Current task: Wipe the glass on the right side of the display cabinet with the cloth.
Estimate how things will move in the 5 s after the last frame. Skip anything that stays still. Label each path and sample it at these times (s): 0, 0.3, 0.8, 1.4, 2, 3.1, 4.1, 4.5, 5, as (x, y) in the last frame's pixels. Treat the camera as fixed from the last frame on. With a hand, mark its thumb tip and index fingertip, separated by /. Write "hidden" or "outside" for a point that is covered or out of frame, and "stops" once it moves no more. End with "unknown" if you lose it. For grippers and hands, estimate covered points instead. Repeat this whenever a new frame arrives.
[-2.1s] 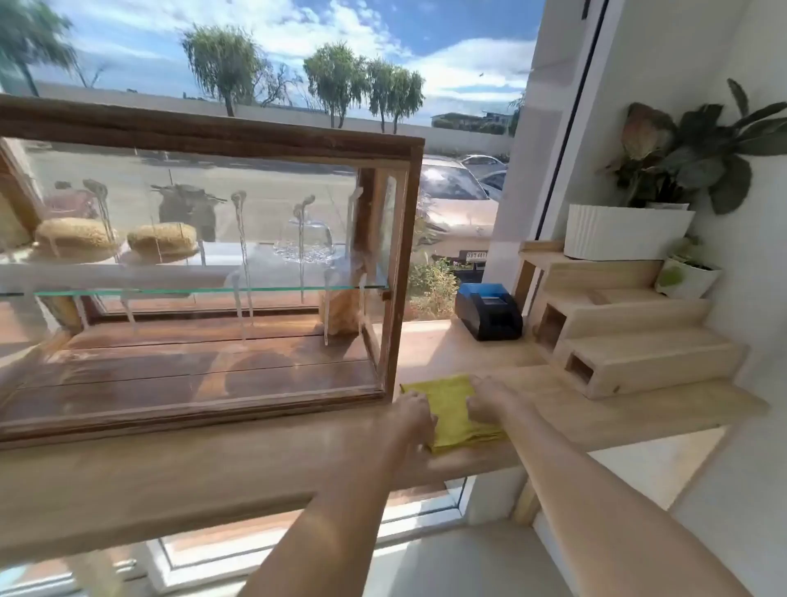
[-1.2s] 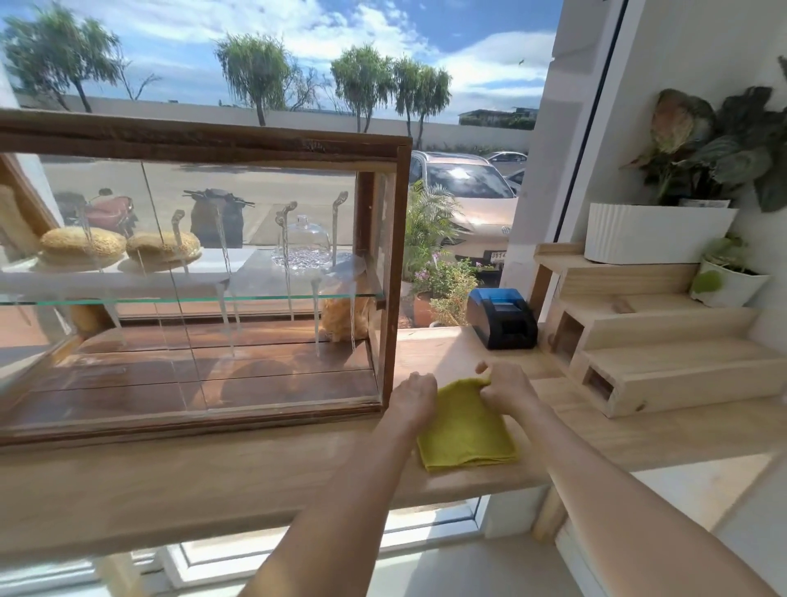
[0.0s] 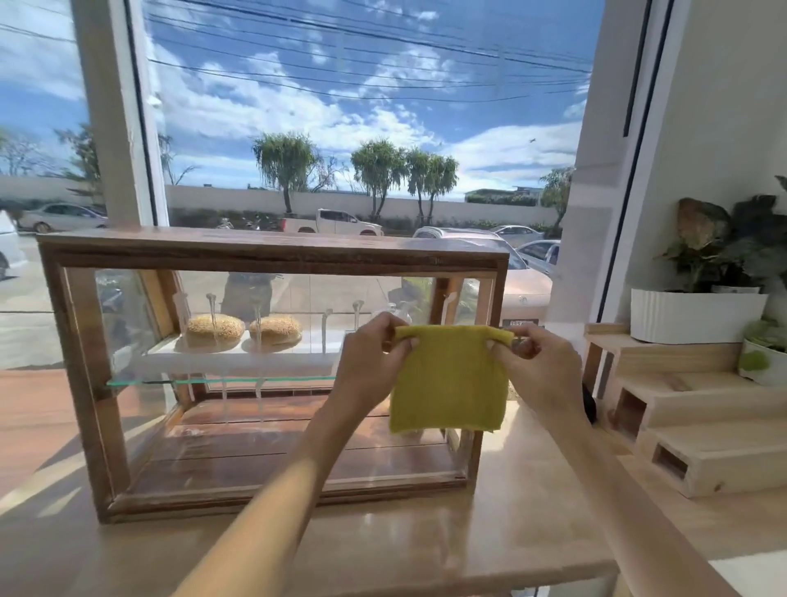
yellow cleaning cloth: (450, 377) (445, 340) (446, 321) (446, 323) (446, 330) (427, 371) (447, 336) (444, 345) (430, 420)
left hand: (414, 338)/(410, 334) (421, 301)/(416, 296) (426, 290)/(424, 282) (390, 276)/(384, 243) (403, 273)/(384, 238) (425, 274)/(398, 240) stops
right hand: (489, 338)/(498, 328) (487, 304)/(497, 295) (453, 310)/(475, 288) (419, 297)/(476, 281) (433, 317)/(449, 284) (405, 371)/(388, 349) (423, 339)/(414, 319) (423, 355)/(411, 326) (414, 430)/(396, 411)

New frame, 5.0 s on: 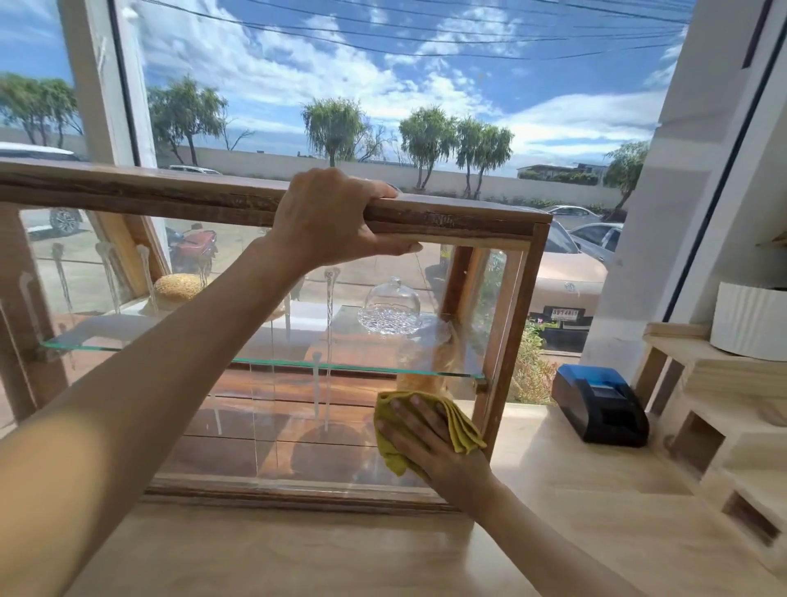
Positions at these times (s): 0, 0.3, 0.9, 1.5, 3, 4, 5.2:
yellow cleaning cloth: (425, 431) (430, 436) (431, 404) (420, 470) (362, 335) (351, 474) (301, 351)
left hand: (424, 236)/(400, 189) (427, 238)/(402, 197) (423, 237)/(399, 193) (423, 235)/(397, 195) (303, 227)/(287, 194) stops
right hand: (406, 439)/(382, 415) (416, 443)/(395, 425) (410, 414)/(392, 383) (411, 487)/(384, 461) (352, 344)/(320, 313) (342, 495)/(314, 469) (300, 367)/(259, 334)

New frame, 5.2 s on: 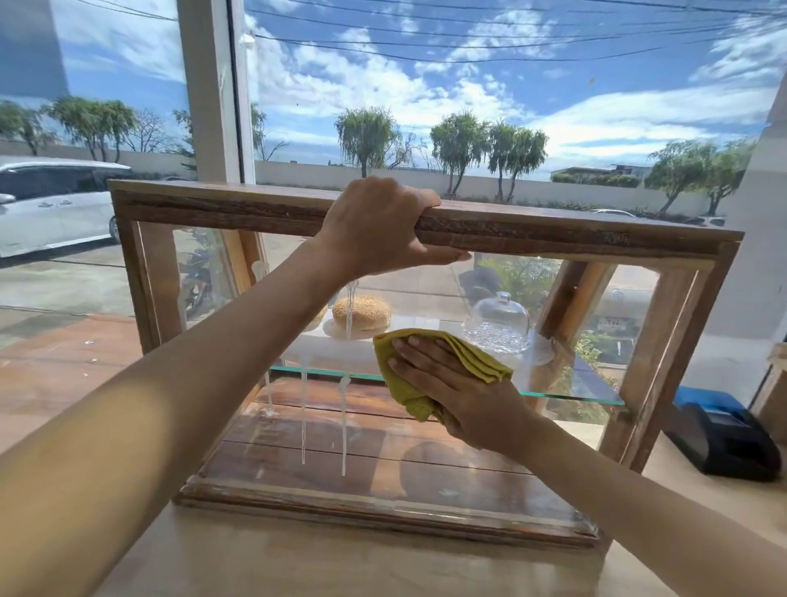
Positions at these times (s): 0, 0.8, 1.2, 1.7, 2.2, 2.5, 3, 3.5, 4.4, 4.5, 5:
yellow cleaning cloth: (437, 370) (433, 461) (454, 327) (423, 456) (450, 420) (496, 325) (444, 369) (420, 486) (552, 518) (557, 520) (642, 355)
left hand: (472, 247)/(432, 213) (472, 248)/(427, 217) (472, 248)/(430, 210) (472, 246)/(433, 214) (473, 245)/(435, 211) (474, 247)/(431, 213) (471, 246)/(427, 214) (470, 246)/(423, 220) (471, 248)/(428, 218) (470, 250)/(429, 215) (557, 263)/(499, 219)
right hand: (433, 387)/(398, 353) (426, 470)/(395, 456) (441, 335)/(410, 301) (425, 469)/(386, 439) (448, 423)/(412, 406) (477, 332)/(451, 294) (431, 381)/(402, 343) (424, 504)/(384, 481) (566, 543)/(517, 521) (582, 553)/(526, 520) (613, 364)/(628, 313)

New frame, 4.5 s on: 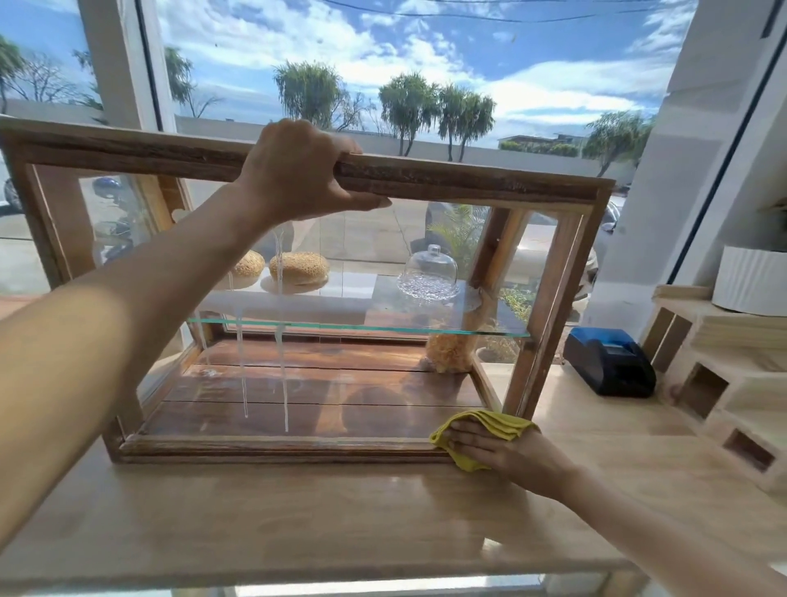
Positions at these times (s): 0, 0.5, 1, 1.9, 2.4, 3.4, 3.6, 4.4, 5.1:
yellow cleaning cloth: (478, 438) (539, 289) (522, 344) (526, 277) (496, 282) (551, 328) (517, 311) (475, 407) (469, 411)
left hand: (389, 195)/(354, 164) (467, 207)/(420, 169) (471, 203)/(424, 171) (471, 206)/(424, 173) (473, 204)/(426, 172) (472, 206)/(420, 173) stops
right hand: (498, 462)/(452, 440) (518, 299)/(529, 253) (491, 364)/(530, 307) (522, 281)/(542, 240) (498, 286)/(493, 246) (551, 328)/(553, 294) (491, 318)/(515, 274) (486, 416)/(451, 398) (466, 429)/(443, 409)

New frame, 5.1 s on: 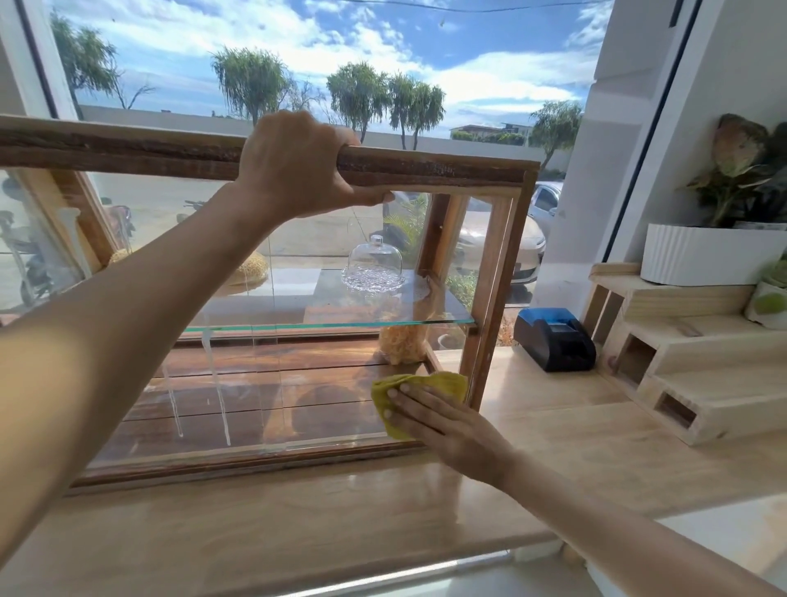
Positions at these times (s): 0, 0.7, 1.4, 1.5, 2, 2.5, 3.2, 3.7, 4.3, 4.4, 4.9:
yellow cleaning cloth: (417, 402) (438, 424) (467, 370) (462, 366) (455, 454) (436, 425) (408, 439) (421, 449) (463, 419) (460, 409) (448, 456)
right hand: (415, 421)/(390, 404) (449, 439)/(417, 426) (464, 402)/(470, 357) (462, 398)/(463, 354) (433, 508)/(448, 460) (429, 453)/(439, 398) (388, 485)/(384, 437) (436, 460)/(418, 454) (462, 450)/(459, 413) (461, 448)/(459, 402) (447, 457)/(446, 424)

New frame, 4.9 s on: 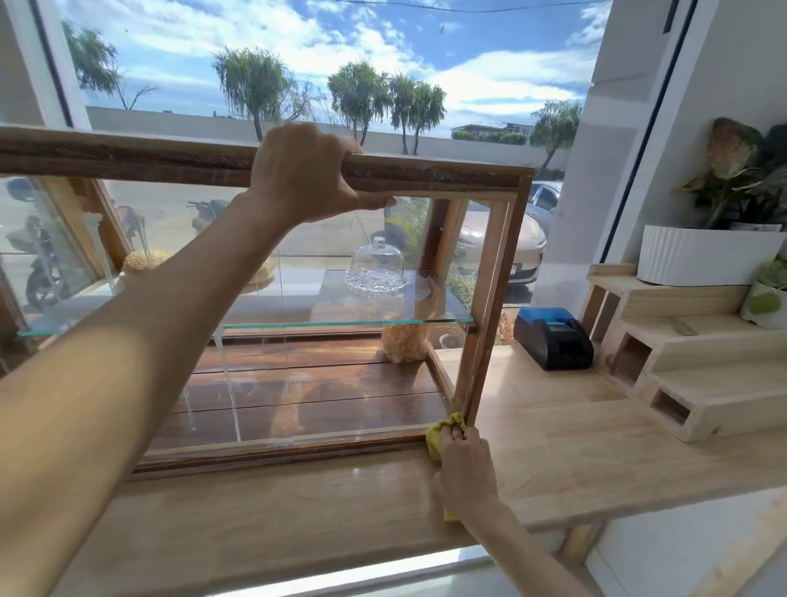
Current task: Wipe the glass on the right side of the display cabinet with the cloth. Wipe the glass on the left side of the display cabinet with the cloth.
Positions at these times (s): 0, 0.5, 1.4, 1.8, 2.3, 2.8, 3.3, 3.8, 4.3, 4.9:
yellow cleaning cloth: (446, 448) (405, 371) (243, 251) (219, 258) (184, 250) (197, 355) (220, 434) (155, 321) (108, 227) (138, 330)
left hand: (399, 196)/(352, 161) (348, 194)/(324, 160) (68, 178)/(65, 133) (59, 176)/(70, 130) (55, 177)/(70, 136) (65, 177)/(74, 133) (63, 178)/(71, 134) (56, 180)/(65, 132) outside/(3, 126) outside/(4, 134)
right hand: (446, 450)/(444, 418) (418, 372)/(422, 321) (218, 254)/(234, 207) (189, 258)/(184, 204) (163, 263)/(130, 219) (202, 363)/(157, 339) (228, 445)/(190, 430) (173, 321)/(119, 305) (131, 246)/(45, 204) (161, 330)/(91, 314)

